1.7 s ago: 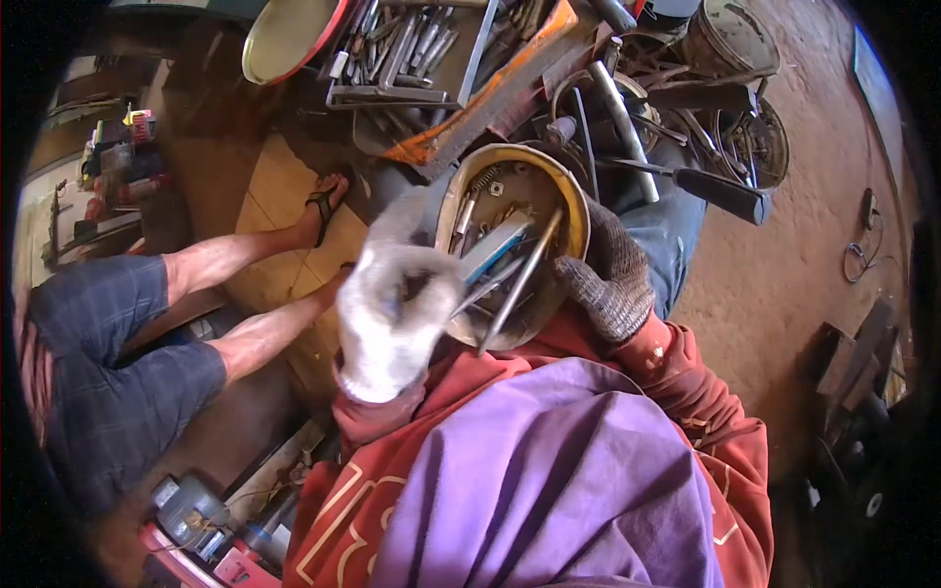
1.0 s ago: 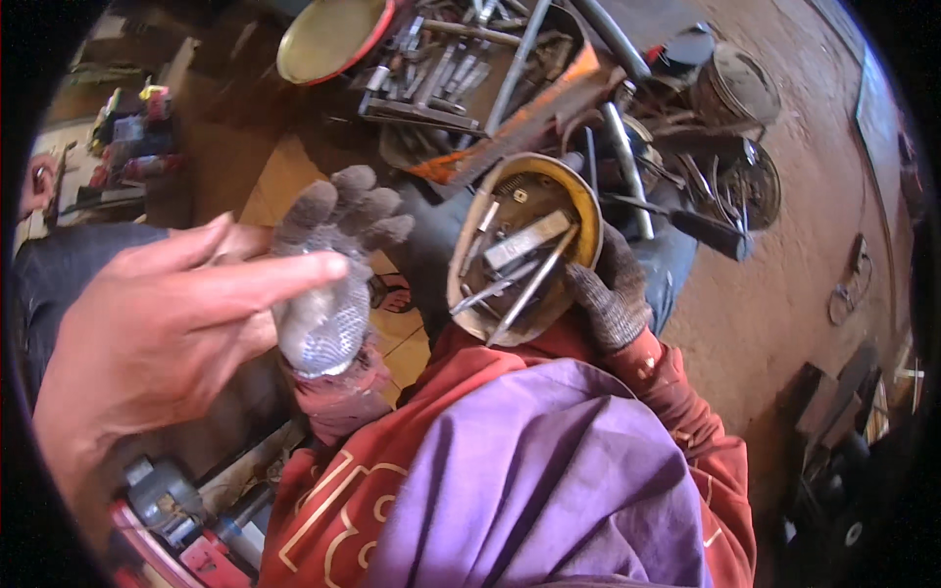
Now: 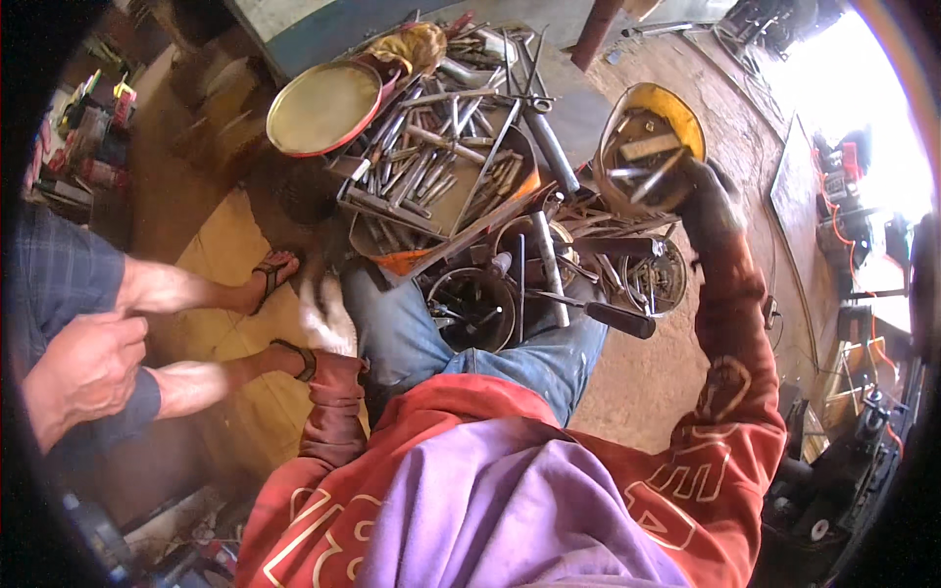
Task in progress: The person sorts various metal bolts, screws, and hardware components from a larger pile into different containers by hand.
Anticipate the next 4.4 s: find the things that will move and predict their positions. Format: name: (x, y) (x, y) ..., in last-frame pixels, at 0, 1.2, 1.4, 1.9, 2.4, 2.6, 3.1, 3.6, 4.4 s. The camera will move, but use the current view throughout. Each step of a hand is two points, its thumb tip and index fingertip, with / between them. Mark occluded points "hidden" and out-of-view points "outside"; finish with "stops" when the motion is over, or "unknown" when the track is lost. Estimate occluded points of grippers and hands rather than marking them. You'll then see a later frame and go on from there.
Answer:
yellow cut-down plastic container of small tools: (650, 150) (593, 109) stops
round gold tin lid with red rim: (324, 107) (324, 107) (324, 107) (324, 107) (324, 107) (329, 103) (278, 99) (341, 106) (341, 106)
rectangular metal tray of thin bits and taps: (426, 159) (426, 159) (426, 159) (426, 159) (426, 159) (426, 159) (426, 159) (426, 159) (448, 145)
short thin steel bit: hidden hidden hidden (546, 349) hidden hidden hidden (528, 348) (509, 351)
left hand: (329, 278)/(322, 262) (366, 286)/(349, 265) (367, 286)/(347, 269) (364, 279)/(345, 267) (275, 156)/(285, 157) (285, 119)/(282, 136) (234, 133)/(248, 133) (261, 145)/(263, 154) (364, 187)/(328, 167)
right hand: (691, 164)/(675, 158) (616, 202)/(616, 166) (626, 273)/(612, 243) (568, 370)/(537, 313) (583, 377)/(571, 352) (560, 371)/(552, 351) (537, 357)/(528, 337) (530, 366)/(528, 305) (507, 361)/(500, 331)

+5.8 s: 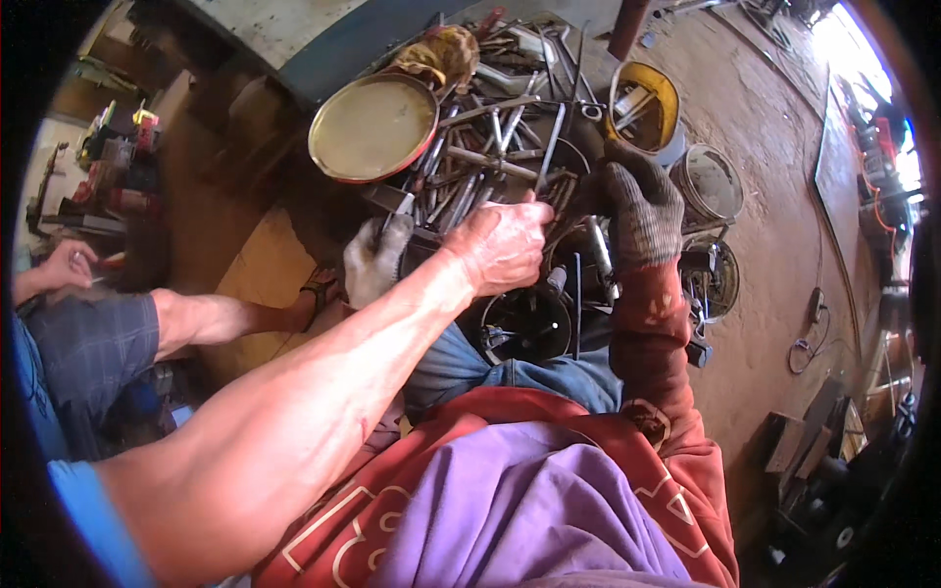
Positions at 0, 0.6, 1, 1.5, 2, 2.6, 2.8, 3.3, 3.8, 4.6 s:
round gold tin lid with red rim: (373, 128) (373, 128) (373, 128) (373, 128) (373, 128) (373, 128) (373, 128) (373, 128) (374, 130) (514, 238)
rectangular metal tray of thin bits and taps: (482, 165) (489, 174) (584, 142) (665, 121) (633, 113) (633, 105) stops
orange cut-down container of thick metal bits: (563, 184) (563, 184) (563, 184) (563, 184) (563, 184) (489, 234) (530, 271) (504, 231) (556, 153) (556, 153)
left hand: (515, 230)/(493, 233) (533, 284)/(534, 279) (643, 202)/(641, 192) (636, 127)/(621, 135) (392, 249)/(386, 243) (436, 293)/(439, 305) (460, 319)/(463, 330) (439, 290)/(439, 290) (325, 144)/(325, 161) (436, 236)/(438, 238)
right hand: (617, 168)/(615, 151) (568, 133)/(575, 121) (679, 84)/(652, 69) (686, 94)/(690, 90) (680, 79)/(689, 69) (583, 181)/(589, 180) (626, 220)/(632, 207) (593, 177)/(596, 174) outside (598, 215)/(593, 191)

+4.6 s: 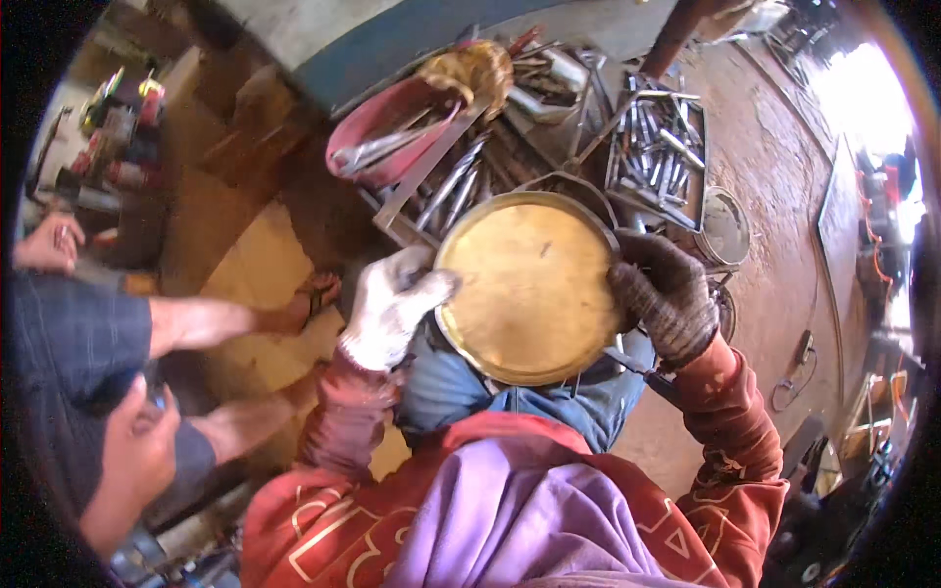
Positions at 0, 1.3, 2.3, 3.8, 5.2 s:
round gold tin lid with red rim: (529, 288) (483, 261) stops
small silvery rectangular case: hidden hidden (453, 162) (421, 181) hidden
left hand: (449, 278)/(448, 276) (521, 121)/(504, 98) (414, 218)/(434, 158) (411, 179)/(403, 155) (527, 111)/(521, 112)
right hand: (617, 274)/(613, 244) (716, 218)/(712, 199) (635, 363)/(634, 334) (704, 293)/(714, 282) (692, 295)/(709, 280)

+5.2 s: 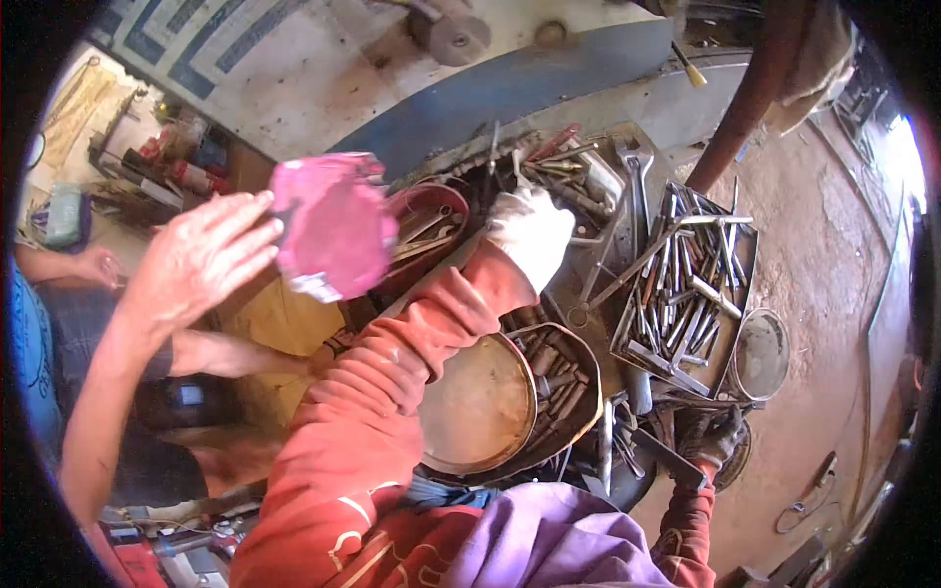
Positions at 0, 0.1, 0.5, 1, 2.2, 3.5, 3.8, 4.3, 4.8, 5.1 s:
small shiny drill bit: hidden hidden hidden hidden hidden (644, 272) (385, 388) (394, 413) (376, 375) hidden
left hand: (551, 226)/(547, 224) (565, 242)/(563, 241) (565, 254)/(573, 234) (500, 179)/(495, 179) (593, 136)/(581, 128) (638, 309)/(642, 266) (384, 390)/(398, 338) (390, 440)/(406, 388) (394, 368)/(391, 354) (411, 375)/(416, 369)
right hand: (713, 417)/(734, 405) (715, 420)/(734, 407) (711, 423)/(734, 413) (699, 421)/(725, 407) (698, 414)/(726, 401) (704, 405)/(725, 392) (713, 405)/(734, 393) (788, 421)/(799, 405) (640, 343)/(633, 294) (595, 167)/(590, 150)

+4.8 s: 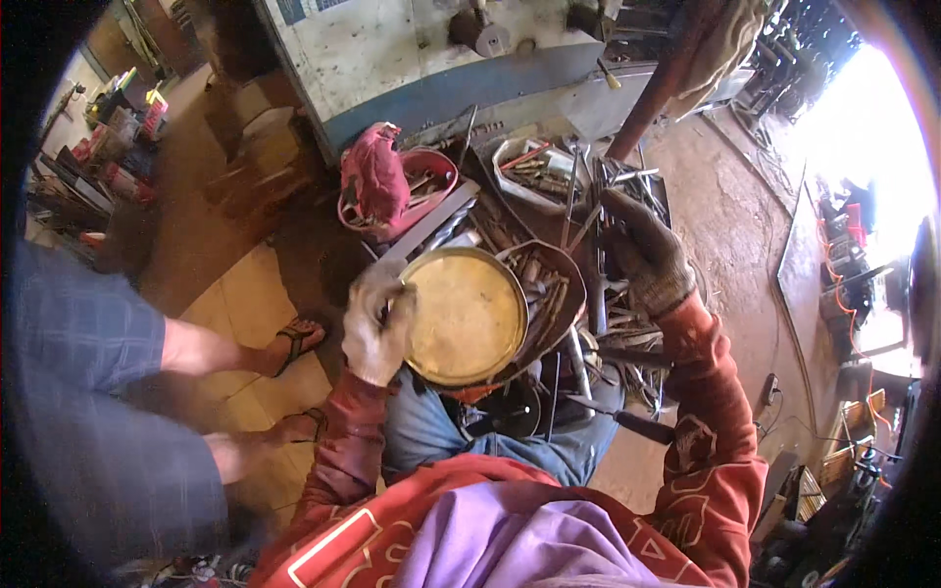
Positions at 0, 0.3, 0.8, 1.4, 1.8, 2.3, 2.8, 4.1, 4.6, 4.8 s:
left hand: (405, 298)/(402, 285) (421, 302)/(423, 300) (421, 306)/(420, 309) (420, 305)/(416, 307) (427, 300)/(425, 295) (429, 296)/(428, 292) (433, 297)/(435, 285) (428, 291)/(434, 283) (395, 277)/(397, 270) (434, 306)/(435, 298)
right hand: (611, 233)/(601, 202) (548, 141)/(543, 131) (517, 149)/(522, 150) (485, 162)/(478, 155) (505, 150)/(503, 148) (513, 153)/(515, 146) (482, 158)/(484, 147) (483, 152)/(489, 137) (509, 155)/(522, 132) (560, 260)/(553, 237)

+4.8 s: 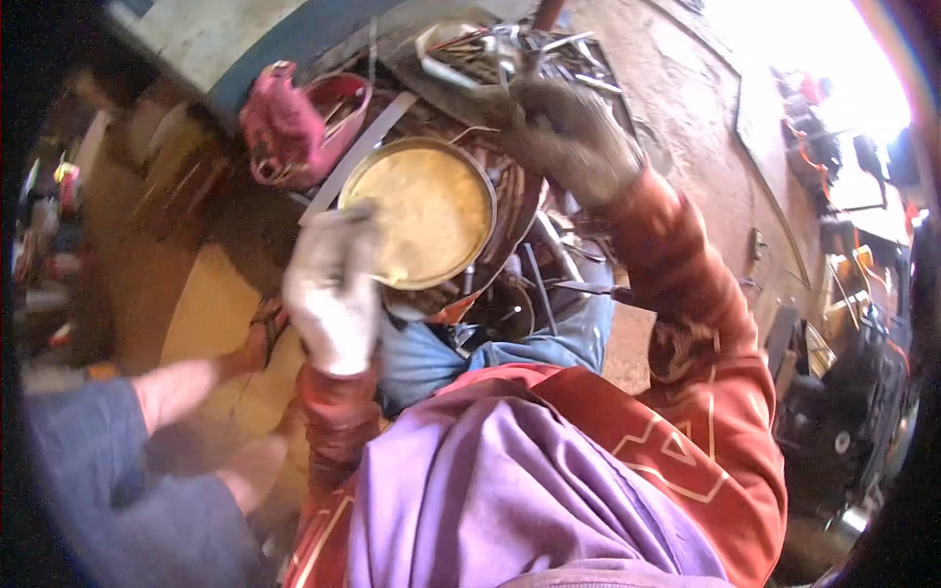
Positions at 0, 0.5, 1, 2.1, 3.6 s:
round gold tin lid with red rim: (418, 213) (418, 213) (379, 173) (419, 69) (419, 69)
orange cut-down container of thick metal bits: (504, 206) (504, 206) (504, 206) (455, 223) (453, 82)
small shiny drill bit: hidden (485, 300) hidden hidden (648, 207)
left hand: (372, 232)/(371, 222) (470, 318)/(455, 294) (310, 191)/(308, 186) (390, 278)/(376, 303) (477, 235)/(454, 190)
right hand: (497, 136)/(483, 115) (512, 292)/(498, 276) (585, 274)/(571, 262) (493, 221)/(493, 221) (666, 202)/(649, 174)

